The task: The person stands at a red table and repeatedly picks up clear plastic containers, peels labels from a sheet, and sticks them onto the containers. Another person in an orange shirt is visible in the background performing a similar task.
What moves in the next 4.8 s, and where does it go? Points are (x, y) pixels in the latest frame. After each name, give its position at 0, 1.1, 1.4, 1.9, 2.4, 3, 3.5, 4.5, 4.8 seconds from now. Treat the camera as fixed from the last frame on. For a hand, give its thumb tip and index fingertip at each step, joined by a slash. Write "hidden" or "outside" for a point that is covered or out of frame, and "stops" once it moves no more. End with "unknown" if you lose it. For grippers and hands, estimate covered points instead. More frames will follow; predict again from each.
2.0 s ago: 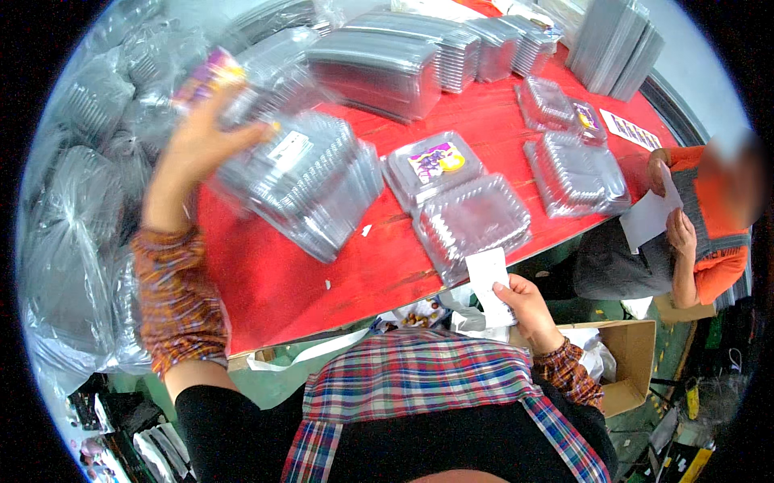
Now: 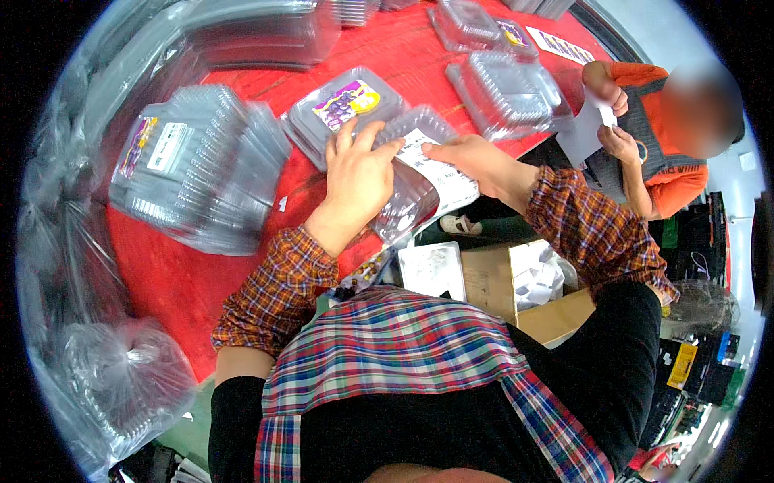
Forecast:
white label strip: (443, 175) (445, 263) (457, 255) (459, 282) (458, 234) (463, 222) (441, 165) (487, 234) (474, 238)
clear plastic clamshell container: (381, 147) (394, 151) (401, 155) (122, 74) (180, 146) stops
left hand: (385, 162)/(400, 144) (429, 196)/(415, 124) (422, 180)/(405, 123) unknown
right hand: (426, 151)/(422, 163) (450, 254)/(455, 255) (454, 224)/(447, 212) (445, 276)/(433, 265) (458, 219)/(460, 209) (466, 209)/(466, 215) (429, 140)/(426, 148) (490, 221)/(480, 224) (479, 227)/(471, 230)

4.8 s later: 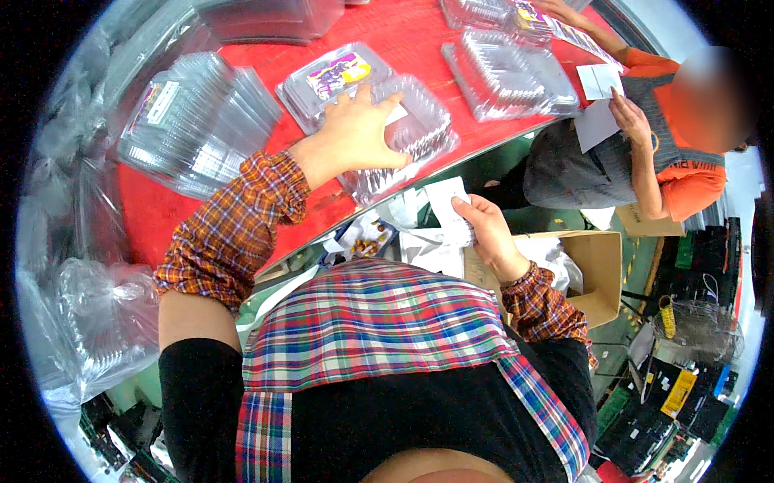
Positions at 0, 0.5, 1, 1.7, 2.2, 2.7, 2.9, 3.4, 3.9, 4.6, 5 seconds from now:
white label strip: (450, 210) (432, 200) (408, 189) (436, 170) (437, 134) (473, 163) (493, 195) (462, 199) (440, 197) (429, 178) (442, 176)
clear plastic clamshell container: (369, 118) (106, 60) (169, 102) (169, 102) (169, 102) (169, 102) (169, 102) (169, 102) (169, 102) hidden hidden
clear plastic clamshell container: hidden (380, 116) (380, 116) (380, 116) (380, 116) (380, 116) (380, 116) (377, 120) (102, 91) (172, 97) (172, 97)
right hand: (456, 199)/(447, 201) (437, 192)/(426, 193) (416, 183)/(409, 184) (443, 150)/(439, 161) (429, 113)/(428, 122) (470, 145)/(467, 153) (496, 183)/(495, 188) (467, 189)/(464, 195) (445, 183)/(440, 188) (437, 170)/(435, 167) (448, 160)/(445, 163)

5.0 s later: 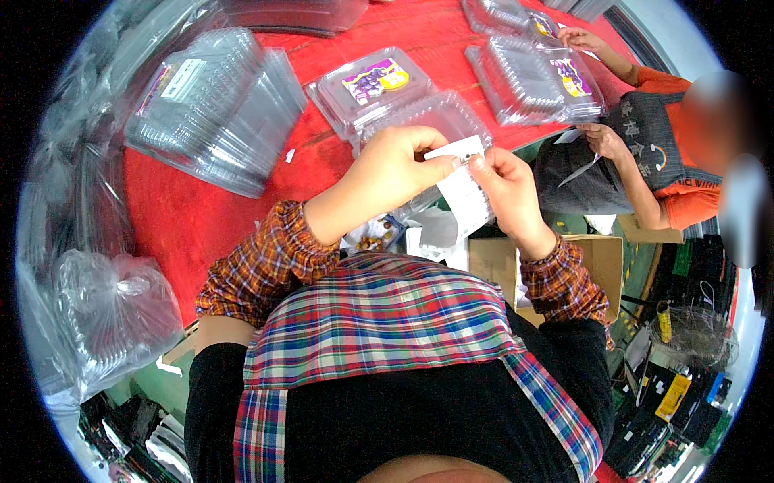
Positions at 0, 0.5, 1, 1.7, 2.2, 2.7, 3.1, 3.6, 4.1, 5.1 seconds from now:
white label strip: (461, 182) (451, 146) (480, 182) (463, 224) (446, 203) (430, 206) (430, 220) (440, 203) (456, 184) (476, 165)
clear plastic clamshell container: (399, 115) (399, 115) (399, 115) (404, 125) (409, 121) (121, 56) (88, 71) (200, 73) stops
left hand: (451, 166)/(447, 163) (384, 126)/(392, 114) (401, 134)/(420, 124) (434, 168)/(437, 109) (437, 144)/(428, 107) unknown
right hand: (467, 166)/(463, 169) (440, 127)/(440, 139) (473, 165)/(470, 177) (468, 218)/(459, 221) (454, 194)/(442, 197) (439, 199)/(428, 205) (438, 210)/(427, 204) (448, 193)/(446, 198) (462, 172)/(462, 182) (471, 139)/(460, 146)

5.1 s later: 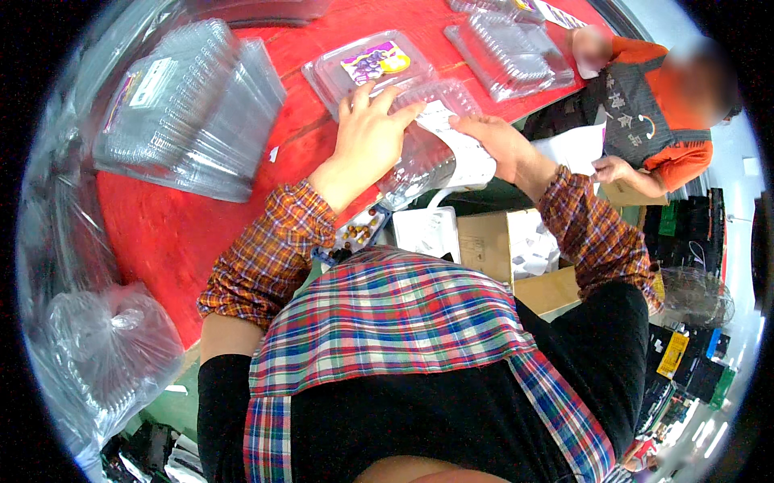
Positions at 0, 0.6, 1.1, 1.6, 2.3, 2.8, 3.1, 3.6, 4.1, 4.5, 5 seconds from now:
white label strip: (460, 147) (451, 154) (503, 169) (516, 183) (438, 151) (425, 165) (431, 182) (451, 162) (449, 156) (477, 215) (458, 204)
clear plastic clamshell container: (397, 109) (397, 109) (397, 109) (412, 115) (117, 72) (221, 92) stops
left hand: (393, 124)/(420, 104) (396, 128)/(429, 105) (430, 165)/(430, 96) (418, 142)/(431, 100) unknown
right hand: (454, 120)/(441, 127) (446, 127)/(437, 132) (518, 158)/(504, 162) (543, 161)/(532, 163) (454, 149)/(446, 154) (436, 157)/(431, 163) (436, 176)/(434, 175) (453, 153)/(446, 158) (444, 141)/(441, 148) (483, 211)/(477, 212) (465, 204)/(460, 209)

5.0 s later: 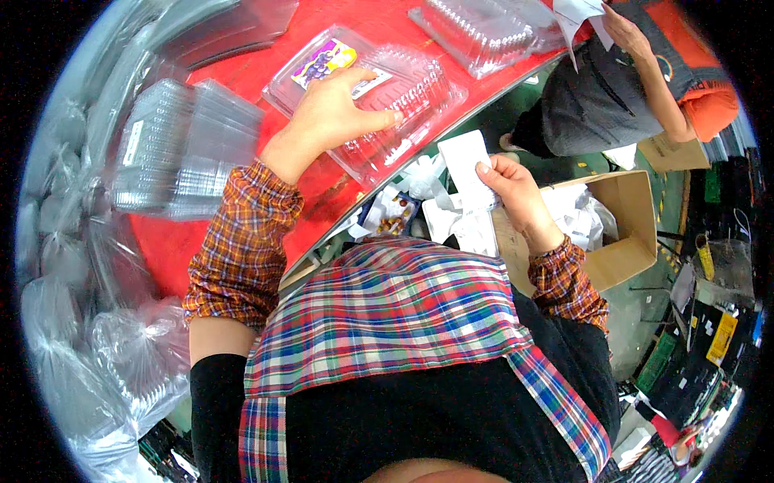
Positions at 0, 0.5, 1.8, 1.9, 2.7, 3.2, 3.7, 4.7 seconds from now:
white label strip: (468, 169) (436, 198) (414, 182) (415, 185) (404, 125) (471, 183) (442, 197) (403, 194)
clear plastic clamshell container: (365, 99) (365, 103) (134, 143) stops
clear plastic clamshell container: hidden hidden (342, 104) (342, 104) (342, 104) (342, 104) (380, 93) (360, 116)
left hand: (395, 117)/(370, 74) (368, 104)/(360, 79) (397, 170)/(400, 160) (397, 175)/(400, 165) (340, 119)/(357, 101) (390, 139)/(368, 91) (412, 152)/(417, 74) (368, 122)/(377, 78)
right hand: (478, 167)/(473, 176) (421, 141)/(410, 154) (431, 157)/(421, 141) (418, 175)/(425, 175) (387, 104)/(391, 116) (473, 176)/(474, 183) (450, 201)/(452, 201) (406, 164)/(394, 163)

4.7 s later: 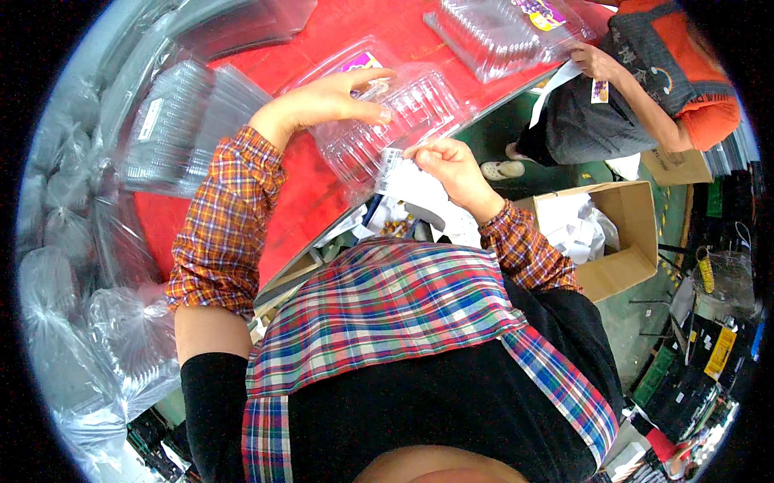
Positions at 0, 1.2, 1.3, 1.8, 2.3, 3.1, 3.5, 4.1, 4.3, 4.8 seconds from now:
white label strip: (411, 184) (407, 173) (398, 162) (398, 157) (407, 133) (458, 218) (439, 208) (426, 202) (395, 192) (393, 177)
clear plastic clamshell container: (375, 109) (152, 121) (152, 121) (152, 121) (152, 121) (152, 121) (152, 121) hidden hidden hidden
clear plastic clamshell container: hidden (348, 106) (348, 106) (348, 106) (348, 106) (340, 88) (37, 208) (145, 128) stops
left hand: (382, 114)/(391, 77) (379, 173)/(380, 153) (386, 167)/(383, 160) (367, 149)/(360, 143) (359, 142)/(363, 107) (355, 151)/(335, 79) unknown
right hand: (415, 155)/(404, 155) (421, 156)/(411, 123) (413, 163)/(408, 119) (399, 139)/(399, 147) (389, 115)/(390, 122) (460, 205)/(459, 211) (438, 194)/(432, 201) (430, 185)/(430, 193) (406, 171)/(401, 173) (399, 160)/(398, 164)

